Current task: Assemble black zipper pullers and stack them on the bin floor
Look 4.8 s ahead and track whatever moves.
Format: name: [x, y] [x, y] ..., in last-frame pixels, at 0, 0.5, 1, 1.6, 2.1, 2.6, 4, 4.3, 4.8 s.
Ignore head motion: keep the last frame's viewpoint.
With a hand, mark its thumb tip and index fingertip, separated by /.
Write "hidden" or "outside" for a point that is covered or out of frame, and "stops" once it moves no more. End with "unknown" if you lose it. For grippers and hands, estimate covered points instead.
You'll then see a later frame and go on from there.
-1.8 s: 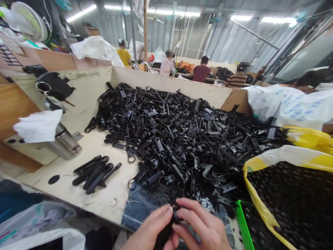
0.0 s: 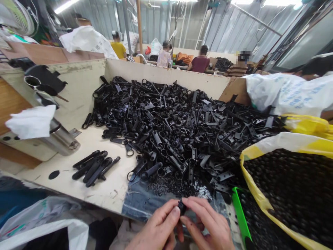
black zipper puller with ring end: [178, 210] [175, 220] [172, 225] [173, 228] [163, 224] [164, 224] [140, 200] [144, 201] [154, 207]
thin black pick tool: hidden hidden hidden hidden hidden hidden hidden [180, 209] [189, 216]
left hand: [180, 205]/[184, 203] [177, 240]/[184, 231] [177, 241]/[182, 241] [177, 233]/[179, 215] [171, 237]/[172, 217] [171, 231]/[172, 225] [148, 197]/[147, 205] [158, 198]/[156, 205] [168, 206]/[162, 211]
right hand: [190, 215]/[184, 203] [185, 226]/[180, 213] [191, 236]/[177, 219] [184, 228]/[174, 207] [174, 210]/[165, 206] [172, 221]/[168, 205] [162, 193]/[159, 198] [164, 202]/[162, 206] [170, 211]/[169, 214]

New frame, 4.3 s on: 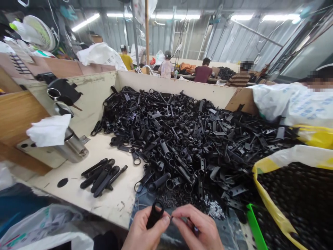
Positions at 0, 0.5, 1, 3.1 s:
black zipper puller with ring end: [155, 215] [164, 223] [172, 222] [172, 220]
thin black pick tool: [193, 227] [203, 235] [214, 247] hidden
left hand: [170, 214]/[166, 220] [180, 223]/[172, 228] [186, 222]/[181, 231] [174, 220]/[171, 213]
right hand: [176, 217]/[174, 222] [182, 228]/[181, 232] [192, 234]/[188, 229] [192, 233]/[177, 224]

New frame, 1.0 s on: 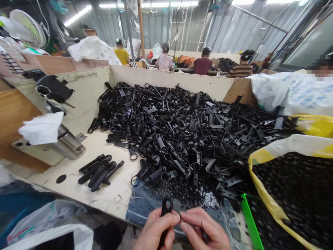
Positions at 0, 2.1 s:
left hand: [179, 212]/[174, 221] [167, 211]/[167, 204]
right hand: [184, 224]/[181, 219] [186, 223]/[172, 215]

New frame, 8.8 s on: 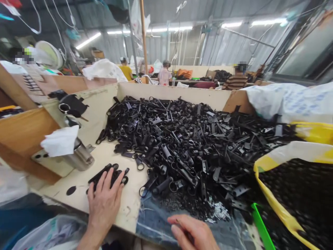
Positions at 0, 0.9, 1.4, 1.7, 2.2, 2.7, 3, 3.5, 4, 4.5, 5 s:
black zipper puller with ring end: hidden [198, 206] [177, 194] [183, 210] [191, 228] [193, 241] [195, 247] outside [174, 247] [156, 226] [169, 219]
left hand: [118, 182]/[122, 171] [198, 211]/[207, 196] [185, 178]/[179, 178] [193, 201]/[189, 193] [200, 236]/[200, 228] outside/[201, 236] outside/[202, 246] unknown
right hand: [171, 225]/[166, 225] [204, 209]/[200, 212] [216, 163]/[211, 163] [200, 158]/[199, 159] [202, 222]/[194, 220] [211, 241]/[201, 236] outside/[201, 246] outside/[189, 235] [180, 229]/[174, 230] [194, 219]/[186, 212] [199, 216]/[193, 220]

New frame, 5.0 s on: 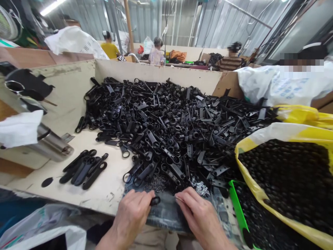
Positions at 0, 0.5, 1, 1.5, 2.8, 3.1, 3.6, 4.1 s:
black zipper puller with ring end: [152, 201] [146, 209] [142, 208] [149, 204] [157, 207] [161, 207] [164, 208] [167, 210]
thin black pick tool: hidden hidden hidden [184, 210] [193, 227] [196, 225] [198, 225] [198, 221]
left hand: [145, 198]/[154, 196] [155, 202]/[149, 217] [154, 200]/[146, 222] [163, 197]/[159, 211] [170, 202]/[167, 217] [172, 204]/[167, 217] [177, 203]/[170, 226] [179, 207]/[176, 215]
right hand: [179, 197]/[174, 200] [176, 201]/[172, 207] [173, 195]/[170, 197] [171, 203]/[168, 210] [174, 212]/[171, 214] [177, 213]/[174, 214] [180, 215]/[175, 214] [181, 212]/[179, 211]

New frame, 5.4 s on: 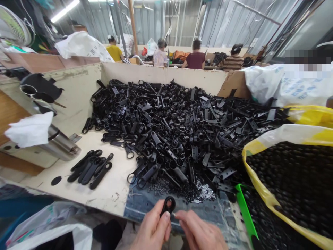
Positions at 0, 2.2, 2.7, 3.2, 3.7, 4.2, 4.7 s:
black zipper puller with ring end: [167, 210] [173, 192] [171, 198] [176, 205] [178, 214] [180, 224] [182, 236]
flat black plate with holes: hidden [180, 198] [175, 204] [187, 208] [170, 214] hidden hidden
left hand: [168, 211]/[170, 203] [178, 192]/[179, 185] [175, 196]/[178, 186] [179, 208]/[173, 188] [175, 227]/[179, 209] unknown
right hand: [183, 223]/[174, 220] [190, 214]/[177, 204] unknown

